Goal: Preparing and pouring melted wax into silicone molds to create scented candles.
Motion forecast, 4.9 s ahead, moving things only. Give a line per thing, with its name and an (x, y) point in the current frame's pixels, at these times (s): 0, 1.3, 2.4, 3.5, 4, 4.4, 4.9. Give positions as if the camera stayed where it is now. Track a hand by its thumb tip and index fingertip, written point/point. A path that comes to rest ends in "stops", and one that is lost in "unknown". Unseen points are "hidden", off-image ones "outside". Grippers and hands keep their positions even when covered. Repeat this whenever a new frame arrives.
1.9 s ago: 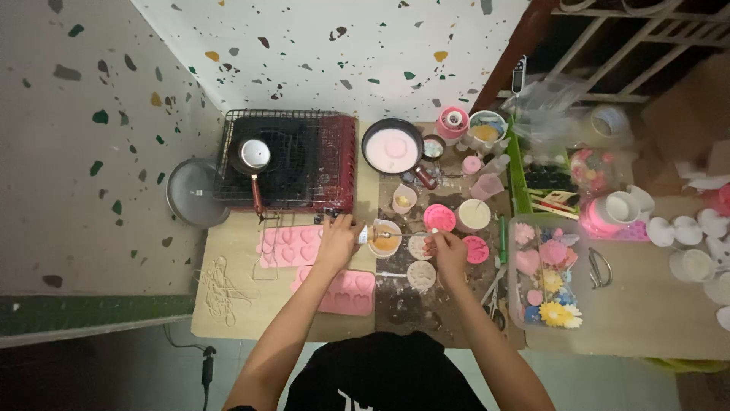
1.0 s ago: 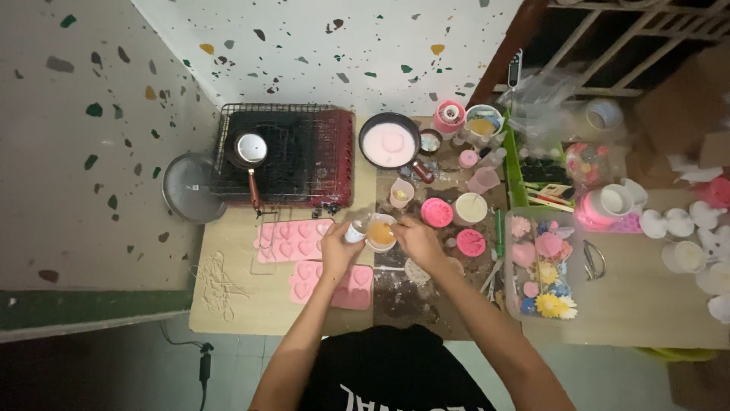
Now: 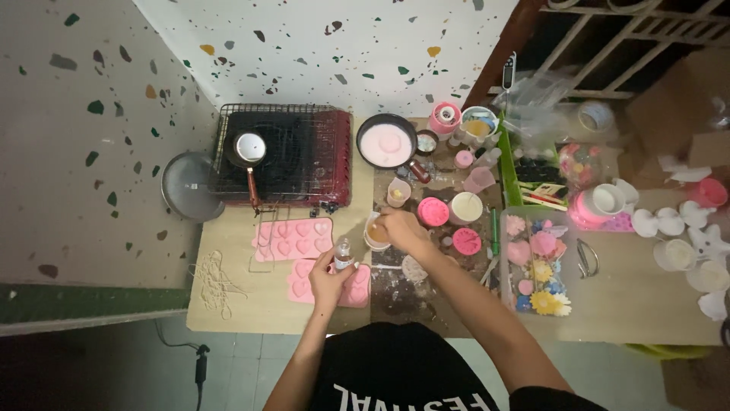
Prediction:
small clear bottle with white label: (342, 256) (358, 275) (396, 276) (452, 151) stops
thin metal stirring spoon: (378, 223) (390, 236) (390, 236) (390, 236) (380, 236) (387, 238) (396, 240)
large translucent pouring cup with white paper sleeve: (378, 232) (378, 232) (378, 232) (382, 236) (381, 236) (385, 231) (394, 235)
left hand: (353, 266)/(341, 246) (363, 286)/(355, 265) (397, 296)/(395, 266) (386, 258)/(368, 223) (389, 247)/(370, 226) (391, 249)/(370, 221) (400, 260)/(380, 226)
right hand: (383, 228)/(376, 224) (446, 248)/(441, 233) (416, 288)/(422, 268) (445, 162)/(453, 154) (384, 244)/(384, 236) (390, 256)/(394, 242) (405, 242)/(402, 234)

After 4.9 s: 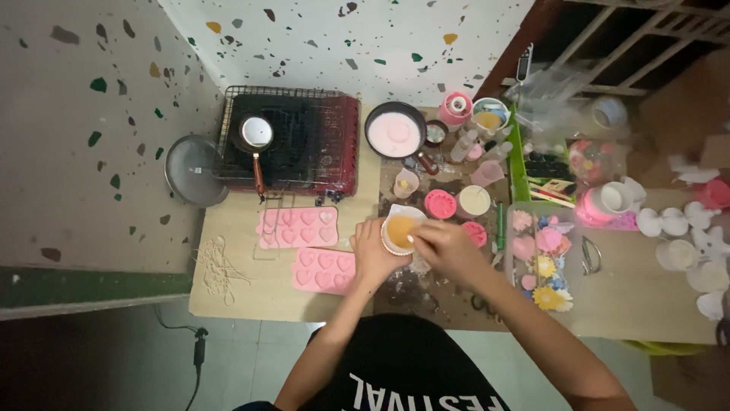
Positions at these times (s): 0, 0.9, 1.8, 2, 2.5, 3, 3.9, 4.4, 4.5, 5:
thin metal stirring spoon: (407, 236) (413, 229) (419, 225) (419, 225) (420, 227) (419, 233) (422, 234) (419, 228) (424, 227) (423, 233)
right hand: (416, 239)/(413, 230) (423, 242)/(424, 237) (426, 235)/(426, 229) stops

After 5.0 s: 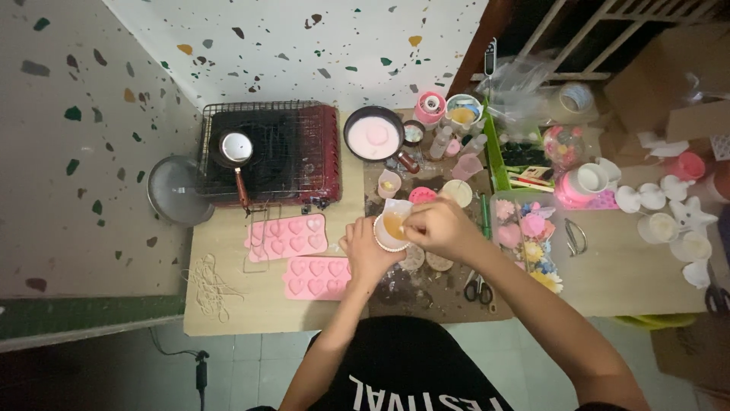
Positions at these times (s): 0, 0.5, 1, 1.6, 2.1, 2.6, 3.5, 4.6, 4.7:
thin metal stirring spoon: (400, 228) (398, 228) (403, 223) (411, 215) (411, 199) (409, 199) (398, 235) (386, 237) (384, 226)
large translucent pouring cup with white paper sleeve: (394, 226) (395, 226) (397, 230) (394, 217) (390, 214) (387, 212) (389, 239) (377, 235) (375, 233)
left hand: (402, 253)/(379, 222) (404, 253)/(380, 222) (403, 259)/(381, 229) (391, 248)/(380, 220) (388, 242)/(384, 223) (385, 242)/(381, 222) (394, 269)/(382, 235) (386, 262)/(367, 228) (384, 259)/(367, 227)
right hand: (407, 227)/(409, 225) (407, 225)/(408, 224) (410, 229)/(410, 225) (431, 218)/(431, 214) (426, 196)/(428, 195) (424, 196)/(424, 194) (403, 244)/(401, 236) (391, 236)/(392, 233) (388, 230)/(387, 228)

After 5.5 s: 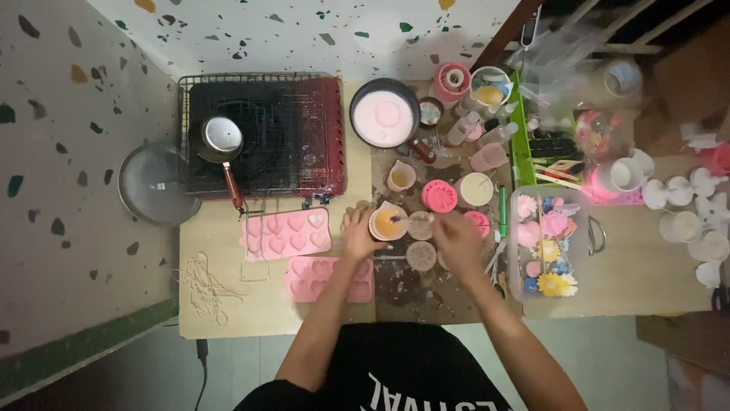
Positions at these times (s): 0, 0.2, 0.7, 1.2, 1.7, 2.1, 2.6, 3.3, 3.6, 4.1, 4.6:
thin metal stirring spoon: (412, 219) (422, 176) (408, 172) (404, 172) (399, 208) (409, 252) (424, 269) (439, 262) (433, 277) (429, 283) (423, 280)
small pale pink pouring cup: (400, 176) (400, 176) (400, 178) (397, 172) (397, 210) (406, 243) (419, 256) (427, 256) (422, 260) (409, 272) (412, 268)
left hand: (386, 246)/(373, 206) (368, 239)/(362, 207) (390, 195)/(389, 170) (397, 187)/(392, 167) (411, 220)/(403, 188) (419, 253)/(405, 219) (420, 254)/(414, 235) (434, 255)/(421, 231) (434, 259)/(416, 232) (422, 260)/(401, 239) (430, 262)/(407, 238)
right hand: (432, 226)/(433, 219) (440, 181)/(441, 176) (411, 176)/(411, 172) (411, 175)/(410, 168) (415, 222)/(405, 205) (422, 271)/(412, 254) (419, 289)/(420, 268) (445, 289)/(443, 273) (443, 291)/(437, 274) (456, 317)/(442, 302) (444, 298)/(437, 282)

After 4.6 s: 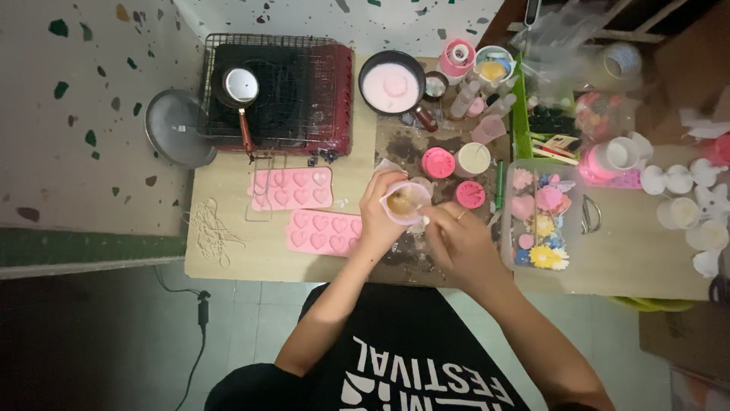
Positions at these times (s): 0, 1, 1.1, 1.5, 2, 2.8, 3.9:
thin metal stirring spoon: (413, 209) (434, 218) (451, 221) (480, 248) (469, 225) hidden hidden
small pale pink pouring cup: (405, 202) (427, 212) (435, 216) (444, 223) (391, 244) (360, 274) (346, 255)
left hand: (423, 205)/(402, 178) (446, 221)/(429, 193) (452, 227)/(435, 197) (461, 237)/(444, 207) (413, 247)/(391, 232) (382, 268)/(360, 261) (366, 249)/(344, 243)
right hand: (431, 227)/(426, 210) (451, 224)/(444, 215) (468, 229)/(460, 218) (525, 268)/(510, 256) (472, 239)/(468, 227) (362, 189)/(391, 172) (373, 174)/(406, 164)

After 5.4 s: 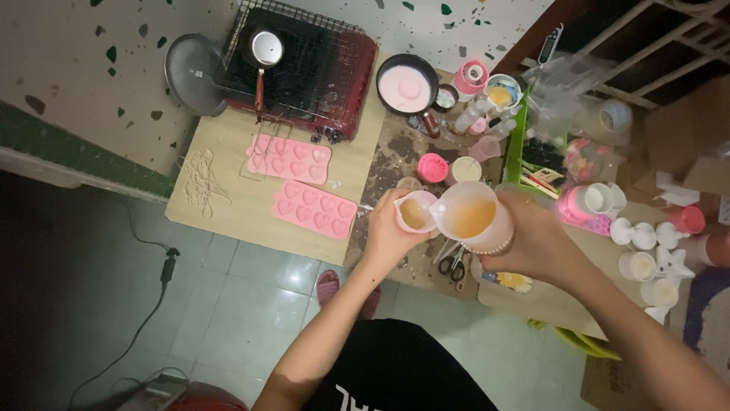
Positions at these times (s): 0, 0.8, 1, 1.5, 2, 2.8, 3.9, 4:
large translucent pouring cup with white paper sleeve: (473, 218) (471, 220) (469, 217) (462, 185) (402, 141) (394, 140) stops
small pale pink pouring cup: (416, 212) (414, 215) (414, 212) (379, 182) (328, 100) (348, 137) (374, 190) (375, 192)
left hand: (431, 231)/(410, 194) (432, 231)/(410, 199) (432, 230)/(410, 196) (398, 202)/(386, 172) (346, 124)/(351, 95) (363, 142)/(348, 109) (387, 199)/(369, 178) (385, 201)/(364, 174)
right hand: (482, 257)/(489, 195) (489, 266)/(488, 206) (483, 262)/(485, 202) (438, 220)/(450, 184) (381, 157)/(410, 144) (384, 167)/(409, 160) (482, 259)/(482, 255) (496, 263)/(501, 256)

